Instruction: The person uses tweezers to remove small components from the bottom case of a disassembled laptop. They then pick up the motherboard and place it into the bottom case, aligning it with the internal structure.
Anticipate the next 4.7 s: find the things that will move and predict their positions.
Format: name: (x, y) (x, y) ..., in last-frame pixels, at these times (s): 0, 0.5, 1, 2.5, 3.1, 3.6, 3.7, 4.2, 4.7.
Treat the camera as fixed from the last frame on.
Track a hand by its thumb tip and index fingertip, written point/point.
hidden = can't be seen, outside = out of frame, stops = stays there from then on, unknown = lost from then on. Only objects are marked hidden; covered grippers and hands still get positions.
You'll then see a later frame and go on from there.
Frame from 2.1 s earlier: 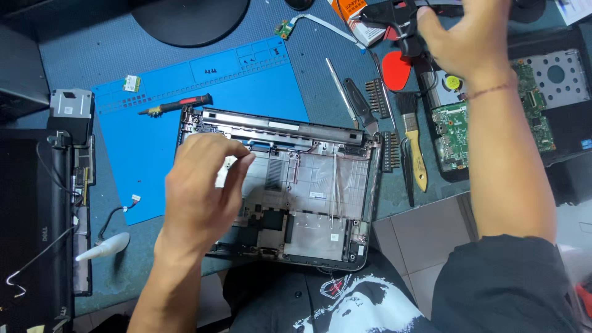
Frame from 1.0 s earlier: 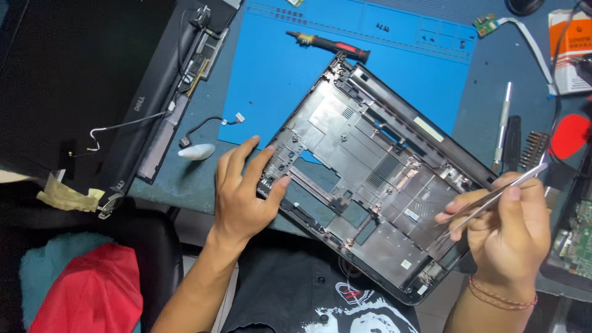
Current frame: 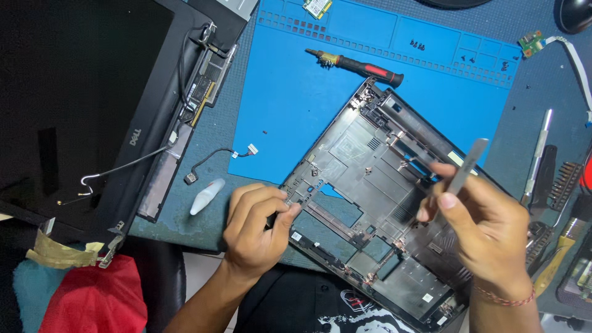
metal tweezers: (458, 180) (395, 219) (363, 212) (378, 198) (424, 193) (529, 176) (530, 182) outside (442, 253)
left hand: (297, 205)/(286, 207) (295, 215)/(292, 204) (305, 205)/(298, 214) (314, 211)/(309, 207) (329, 179)/(331, 180) (362, 216)/(358, 213) (347, 284)/(344, 275) outside (264, 304)/(250, 310)
right hand: (438, 196)/(431, 174) (373, 210)/(375, 202) (351, 208)/(343, 206) (360, 189)/(358, 188) (394, 184)/(398, 175) (504, 160)/(502, 152) (502, 166)/(498, 157) (547, 170)/(524, 170) (408, 227)/(400, 237)

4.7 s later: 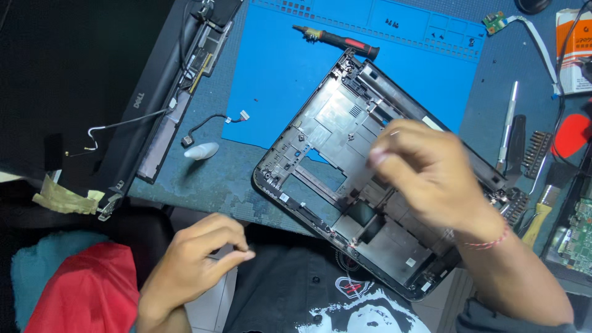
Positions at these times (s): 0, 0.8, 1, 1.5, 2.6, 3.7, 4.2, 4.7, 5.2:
metal tweezers: (390, 143) (352, 175) (346, 173) (291, 182) (231, 129) (308, 10) (386, 126) (339, 152) (337, 153)
laptop bottom case: (377, 176) (377, 176) (377, 176) (377, 176) (372, 174) (378, 169) (382, 168) stops
left hand: (251, 250)/(237, 255) (270, 197)/(277, 198) (276, 202)/(266, 213) (256, 196)/(256, 196) (223, 173)/(217, 161) (269, 169)/(266, 166) (303, 159)/(295, 139) (313, 160)/(296, 131) (309, 158)/(292, 131)
right hand: (374, 152)/(371, 171) (326, 190)/(326, 180) (319, 187)/(312, 178) (263, 208)/(263, 185) (225, 158)/(244, 154) (302, 35)/(324, 40) (348, 125)/(352, 108) (325, 153)/(318, 142) (320, 151)/(316, 141)

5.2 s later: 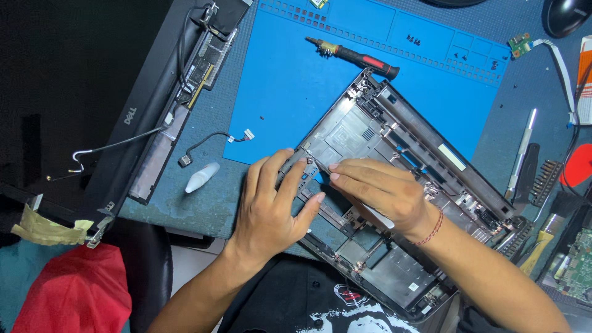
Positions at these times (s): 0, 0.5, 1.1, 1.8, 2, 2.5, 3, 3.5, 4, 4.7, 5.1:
metal tweezers: (353, 193) (352, 195) (348, 196) (345, 197) (345, 197) (374, 192) (382, 199) (382, 180) (354, 185) stops
left hand: (321, 191)/(304, 162) (321, 192)/(304, 163) (322, 191)/(305, 163) (322, 191)/(305, 163) (322, 191)/(305, 163) (322, 192)/(304, 164) (317, 193)/(316, 189) (277, 169)/(281, 168) (261, 133)/(255, 119) (289, 158)/(295, 144) (289, 164)/(296, 149)
right hand: (334, 188)/(331, 180) (333, 190)/(330, 181) (337, 198)/(329, 181) (333, 197)/(328, 181) (333, 195)/(328, 181) (346, 175)/(346, 172) (350, 196)/(348, 190) (350, 175)/(347, 171) (332, 179)/(324, 180) stops

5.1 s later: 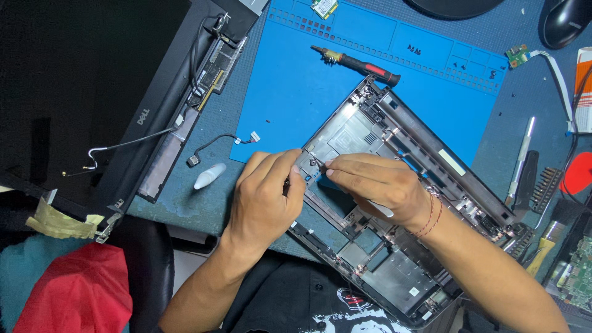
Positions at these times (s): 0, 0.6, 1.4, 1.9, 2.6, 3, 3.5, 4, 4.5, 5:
metal tweezers: (353, 189) (378, 160) (399, 211) (448, 215) (497, 199) (509, 197) (399, 197) (361, 187) (359, 187) (369, 175)
left hand: (294, 165)/(301, 150) (303, 168)/(301, 148) (332, 212)/(338, 213) (334, 204)/(340, 205) (281, 141)/(277, 134) (287, 140)/(277, 147) (312, 186)/(315, 164) (314, 189)/(315, 172) stops
right hand: (336, 180)/(326, 182) (347, 156)/(346, 153) (369, 214)/(365, 204) (418, 214)/(414, 202) (467, 192)/(466, 181) (479, 188)/(482, 177) (371, 189)/(371, 185) (337, 181)/(330, 179) (335, 180)/(326, 176) (344, 170)/(339, 167)

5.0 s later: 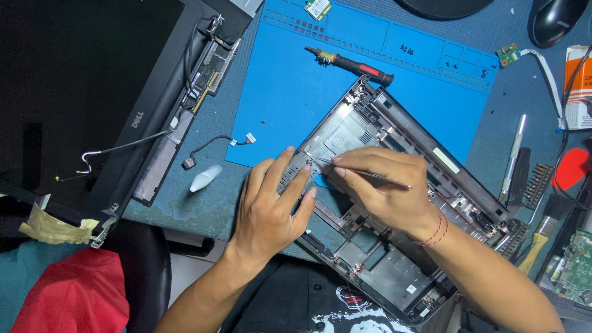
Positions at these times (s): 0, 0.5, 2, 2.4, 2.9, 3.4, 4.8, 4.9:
metal tweezers: (364, 173) (361, 175) (411, 113) (481, 125) outside (548, 269) (501, 173) (504, 176)
laptop bottom case: (388, 201) (389, 200) (384, 198) (384, 201) (397, 208) (403, 211) (363, 184) (366, 185)
left hand: (311, 187)/(308, 169) (313, 187)/(307, 169) (316, 189)/(313, 166) (325, 188)/(319, 162) (383, 147)/(377, 102) (356, 146)/(351, 123) (264, 187)/(259, 168) (269, 188)/(260, 168)
right hand: (339, 168)/(334, 166) (335, 170)/(330, 168) (389, 105)/(382, 103) (442, 110)/(440, 107) outside/(582, 227) (520, 258)/(525, 285) (483, 175)/(494, 198) (484, 177)/(496, 201)

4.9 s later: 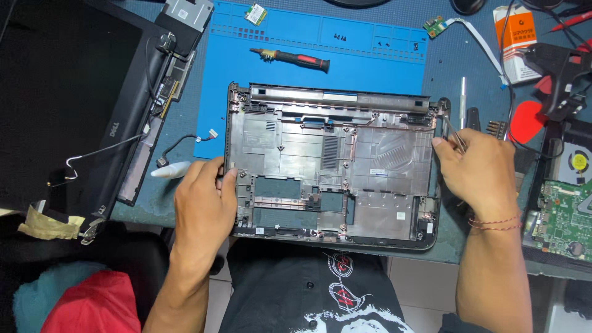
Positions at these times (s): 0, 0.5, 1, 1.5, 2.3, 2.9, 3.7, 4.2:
metal tweezers: (455, 136) (412, 163) (452, 166) (458, 171) (385, 158) (270, 187) stops
laptop bottom case: (333, 167) (333, 163) (332, 162) (330, 163) (322, 160) (315, 155) stops
left hand: (232, 174)/(223, 157) (248, 174)/(252, 179) (241, 186)/(246, 195) (247, 184)/(229, 162) (228, 189)/(232, 172) (229, 189)/(235, 176) (230, 189)/(234, 179) (242, 181)/(236, 170)
right hand: (437, 140)/(454, 162) (406, 167)/(407, 166) (434, 158)/(457, 189) (436, 169)/(446, 169) (369, 151)/(358, 153) (255, 182)/(248, 177) stops

